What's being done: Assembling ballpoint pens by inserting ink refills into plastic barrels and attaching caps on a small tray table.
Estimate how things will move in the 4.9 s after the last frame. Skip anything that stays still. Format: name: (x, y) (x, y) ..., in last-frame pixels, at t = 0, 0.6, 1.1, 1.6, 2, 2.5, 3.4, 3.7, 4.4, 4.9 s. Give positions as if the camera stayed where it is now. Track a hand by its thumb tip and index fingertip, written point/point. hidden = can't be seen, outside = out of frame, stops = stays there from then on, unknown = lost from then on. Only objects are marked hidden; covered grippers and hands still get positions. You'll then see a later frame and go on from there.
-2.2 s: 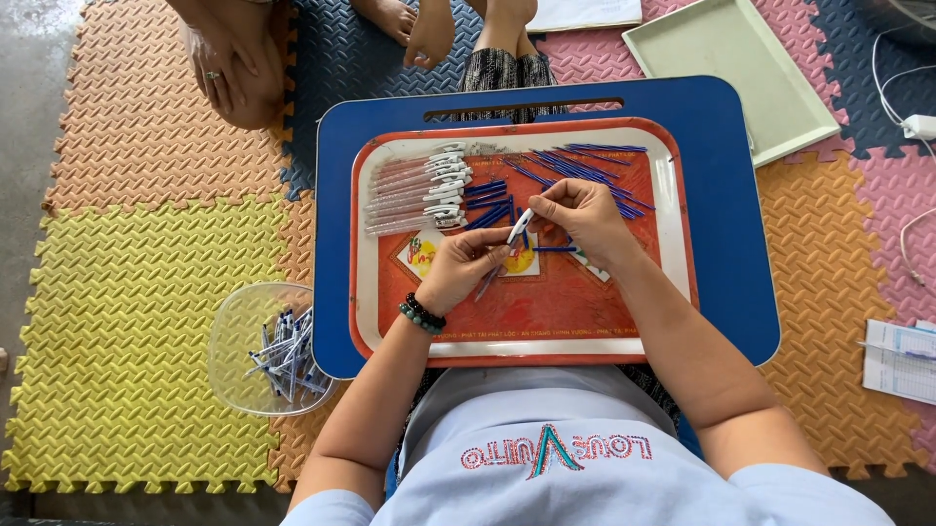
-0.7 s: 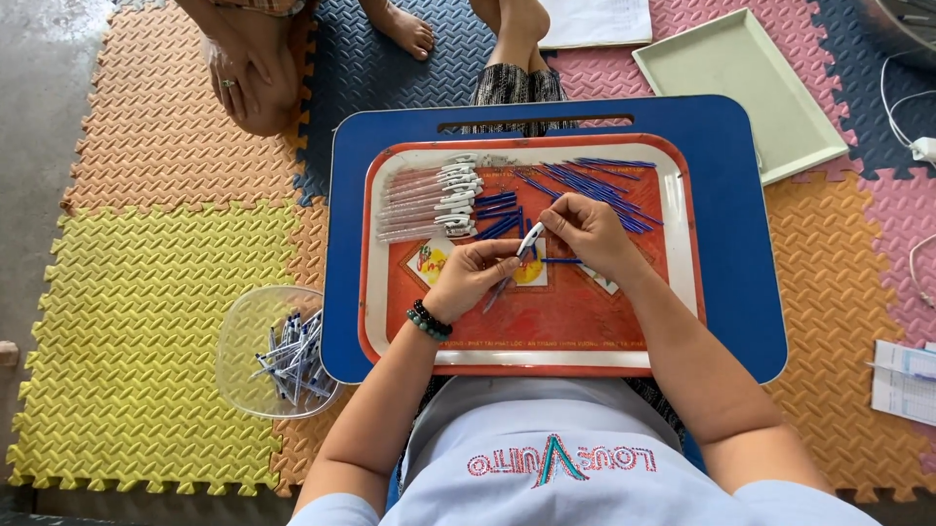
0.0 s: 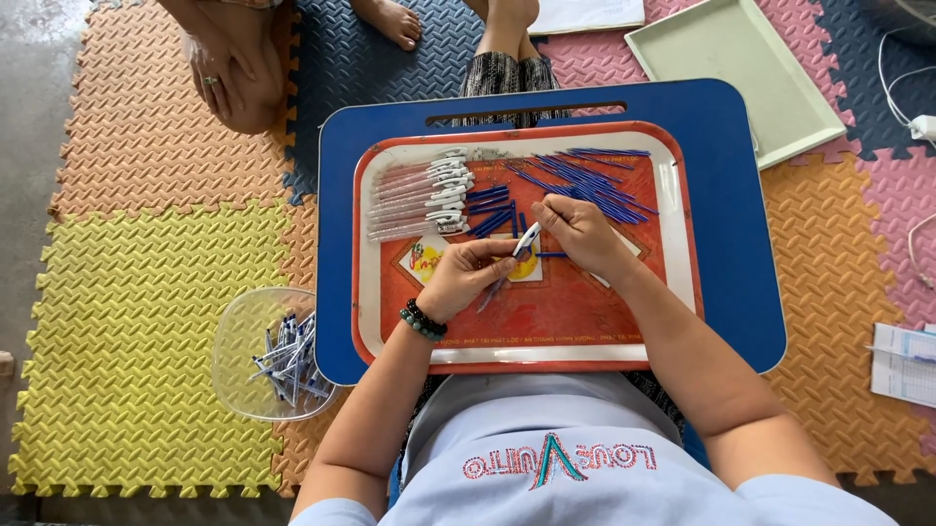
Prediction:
clear pen barrel with white clip: (509, 264) (443, 236) (296, 324) hidden hidden hidden hidden hidden hidden hidden
clear pen barrel with white clip: hidden hidden hidden hidden (422, 232) (517, 239) (514, 247) (510, 247) (506, 254) (505, 255)
blue ink refill: hidden hidden hidden hidden hidden hidden hidden (595, 190) (581, 189) (567, 198)
left hand: (515, 261)/(519, 240) (452, 238)/(452, 206) (303, 322)/(298, 314) (392, 234)/(395, 222) (421, 240)/(426, 223) (535, 247)/(528, 219) (520, 248)/(519, 223) (511, 240)/(514, 223) (511, 244)/(509, 213) (505, 244)/(503, 206)
right hand: (530, 204)/(540, 235) (557, 172)/(561, 193) (513, 163)/(519, 154) (522, 184)/(523, 177) (549, 193)/(542, 185) (561, 180)/(569, 172) (584, 180)/(585, 176) (585, 191)/(589, 186) (572, 185)/(572, 185) (569, 198)/(551, 193)

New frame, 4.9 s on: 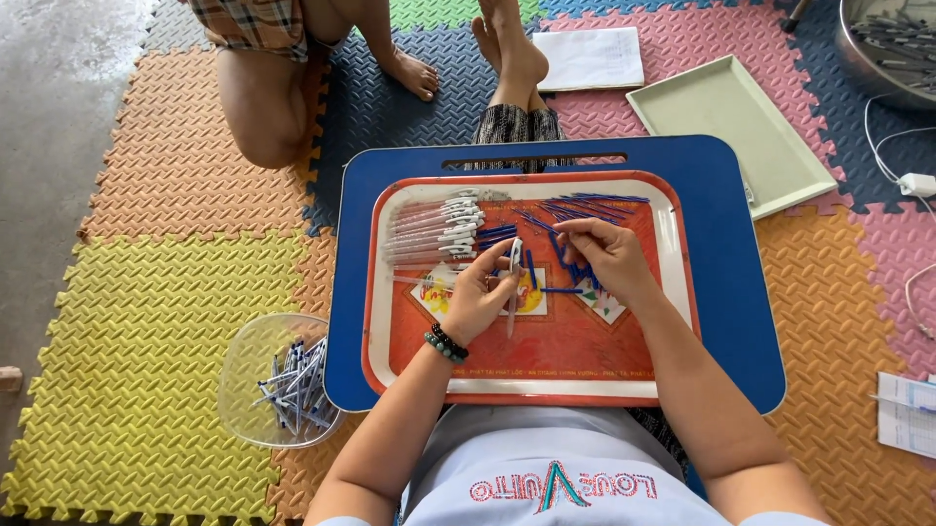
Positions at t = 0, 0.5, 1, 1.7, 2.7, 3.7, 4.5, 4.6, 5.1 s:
clear pen barrel with white clip: (513, 285) (520, 290) (529, 298) (528, 301) (521, 297) (530, 305) (528, 290) stops
blue ink refill: (573, 234) (586, 211) (569, 220) (529, 295) hidden hidden hidden hidden hidden
left hand: (514, 275)/(513, 239) (525, 283)/(526, 251) (533, 292)/(535, 256) (533, 293)/(534, 259) (526, 290)/(526, 247) (538, 301)/(537, 263) (535, 293)/(541, 274) stops
right hand: (575, 234)/(558, 228) (577, 228)/(576, 221) (560, 237)/(585, 186) (548, 245)/(549, 225) (548, 250)/(550, 213) (549, 237)/(551, 231) (554, 233)/(555, 238) stops

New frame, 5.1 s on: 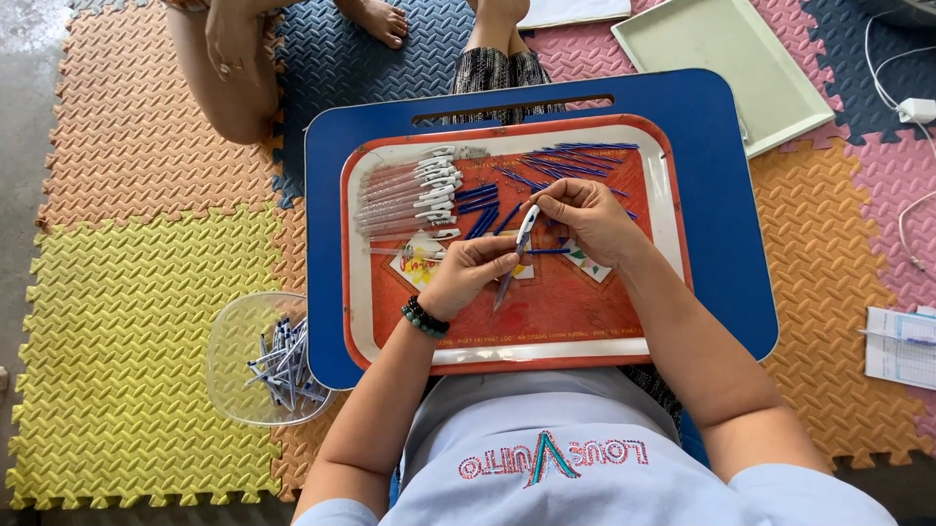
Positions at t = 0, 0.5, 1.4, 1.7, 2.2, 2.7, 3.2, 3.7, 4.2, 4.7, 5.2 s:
clear pen barrel with white clip: (513, 257) (328, 251) hidden hidden hidden hidden hidden hidden hidden hidden hidden
clear pen barrel with white clip: (409, 253) (409, 253) (411, 250) (412, 251) (509, 251) (504, 263) (488, 245) (485, 245) (486, 253) (493, 261) (486, 251)
blue ink refill: hidden hidden hidden hidden hidden hidden hidden (583, 186) (544, 197) (510, 231) hidden
left hand: (516, 257)/(523, 239) (337, 254)/(332, 235) (420, 253)/(428, 239) (423, 256)/(425, 251) (509, 243)/(514, 216) (506, 253)/(511, 223) (485, 238)/(489, 208) (480, 236)/(485, 207) (487, 242)/(493, 213) (496, 252)/(507, 225) (479, 241)/(472, 190)
right hand: (538, 199)/(534, 203) (529, 189)/(531, 184) (522, 200)/(515, 193) (526, 205)/(521, 197) (522, 193)/(528, 181) (514, 213)/(518, 207) (586, 178)/(588, 173) (587, 181)/(593, 180) (545, 195)/(540, 195) (526, 209)/(513, 202) (507, 227)/(504, 226)

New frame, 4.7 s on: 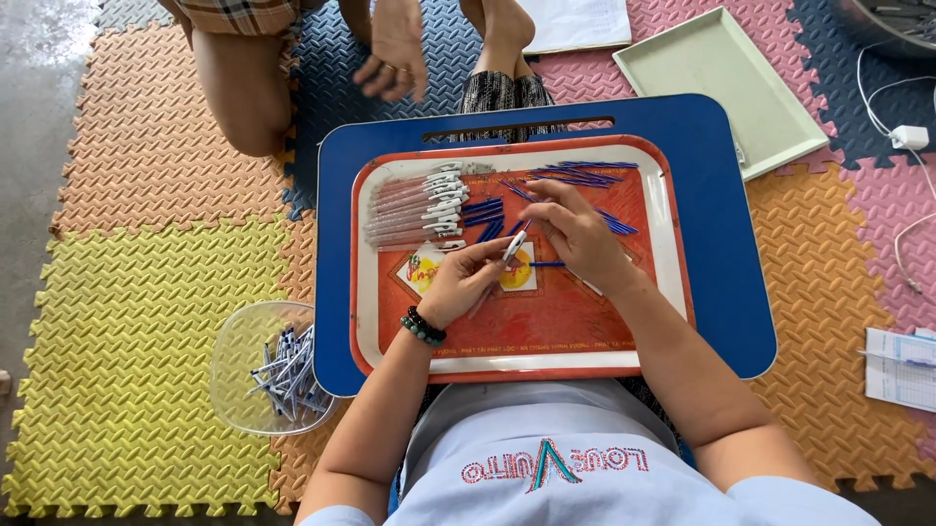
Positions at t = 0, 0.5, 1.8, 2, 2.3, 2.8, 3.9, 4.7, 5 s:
clear pen barrel with white clip: (499, 270) (493, 260) (510, 283) (510, 281) (511, 272) (507, 264) (335, 254) hidden hidden
clear pen barrel with white clip: (421, 247) (421, 247) (421, 247) (421, 247) (421, 247) (421, 247) (421, 247) (418, 243) (447, 250)
left hand: (502, 262)/(513, 236) (487, 251)/(481, 201) (515, 274)/(524, 238) (516, 272)/(523, 240) (515, 270)/(524, 245) (509, 265)/(519, 251) (342, 258)/(334, 240) (419, 255)/(425, 240) (454, 251)/(459, 245)
right hand: (532, 221)/(519, 214) (513, 239)/(510, 237) (532, 209)/(529, 200) (530, 213)/(531, 208) (535, 210)/(534, 205) (536, 212)/(533, 214) (533, 198)/(536, 193) (534, 206)/(533, 198) (548, 197)/(552, 185)

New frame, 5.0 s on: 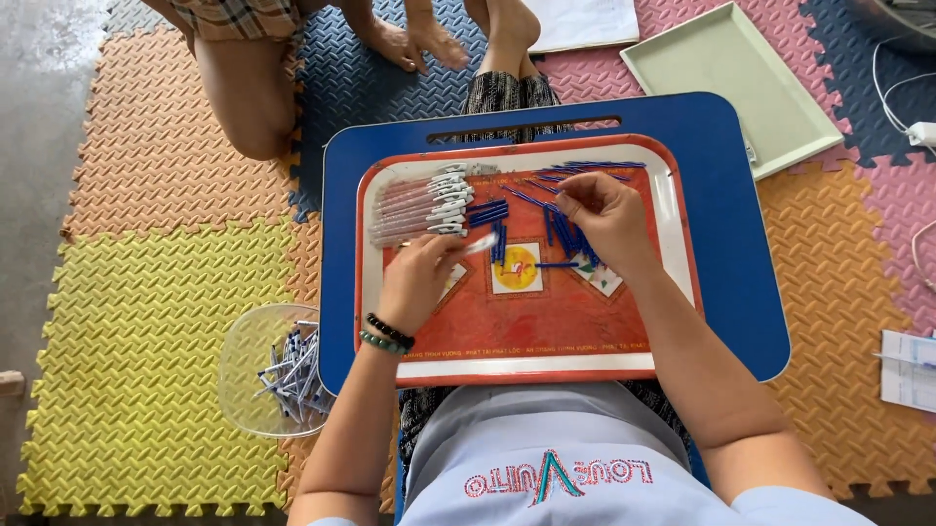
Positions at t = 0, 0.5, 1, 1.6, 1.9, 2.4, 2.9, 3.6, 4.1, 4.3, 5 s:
clear pen barrel with white clip: (453, 254) (516, 257) (510, 258) (505, 253) (504, 252) (508, 255) (514, 263) (498, 245) (480, 231) (478, 233) (497, 246)
blue ink refill: hidden hidden hidden (565, 202) (560, 201) (565, 206) (539, 233) hidden hidden hidden hidden
bunch of short blue pen plungers: hidden hidden (567, 239) (567, 239) (567, 239) (567, 239) (567, 239) (553, 238) (522, 217) stops
left hand: (460, 255)/(466, 248) (515, 260)/(521, 246) (510, 260)/(516, 246) (502, 254)/(508, 239) (501, 254)/(507, 239) (503, 256)/(510, 244) (512, 264)/(521, 251) (493, 248)/(501, 234) (475, 238)/(480, 223) (471, 236)/(478, 222) (494, 249)/(500, 235)
right hand: (555, 199)/(560, 188) (545, 205)/(554, 196) (551, 207)/(551, 200) (580, 207)/(583, 202) (563, 200)/(560, 199) (565, 201)/(562, 200) (554, 214)/(550, 210) (554, 273)/(564, 225) (580, 224)/(575, 213) (571, 197)/(565, 192) (545, 190)/(547, 184)

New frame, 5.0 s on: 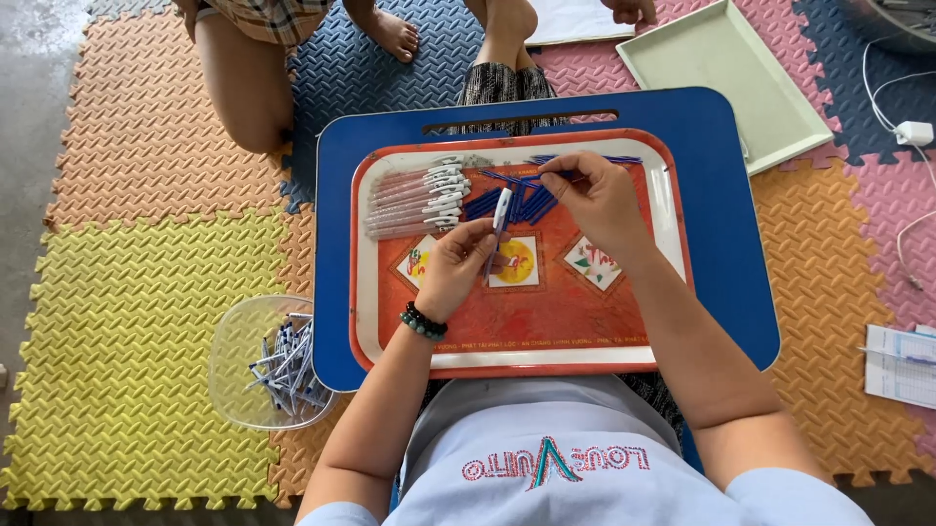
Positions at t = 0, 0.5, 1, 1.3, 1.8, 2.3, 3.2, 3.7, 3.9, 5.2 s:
clear pen barrel with white clip: (494, 234) (503, 244) (507, 247) (507, 248) (505, 247) (505, 247) (279, 324) hidden hidden hidden
clear pen barrel with white clip: hidden hidden hidden hidden hidden hidden (417, 225) (417, 225) (419, 226) (502, 252)
short blue pen plunger: (548, 175) (551, 182) (537, 198) (534, 203) hidden hidden hidden hidden hidden hidden
left hand: (491, 237)/(497, 223) (501, 247)/(508, 234) (506, 250)/(513, 237) (505, 249)/(512, 237) (504, 247)/(510, 236) (504, 249)/(509, 236) (284, 332)/(280, 325) (407, 233)/(413, 227) (424, 235)/(426, 223) (511, 254)/(509, 231)
right hand: (544, 177)/(545, 172) (541, 188)/(548, 165) (545, 183)/(543, 184) (539, 186)/(538, 193) (533, 193)/(534, 199) (533, 193)/(530, 198) (518, 169)/(525, 167) (527, 191)/(535, 179) (536, 209)/(538, 196) (522, 207)/(527, 197)

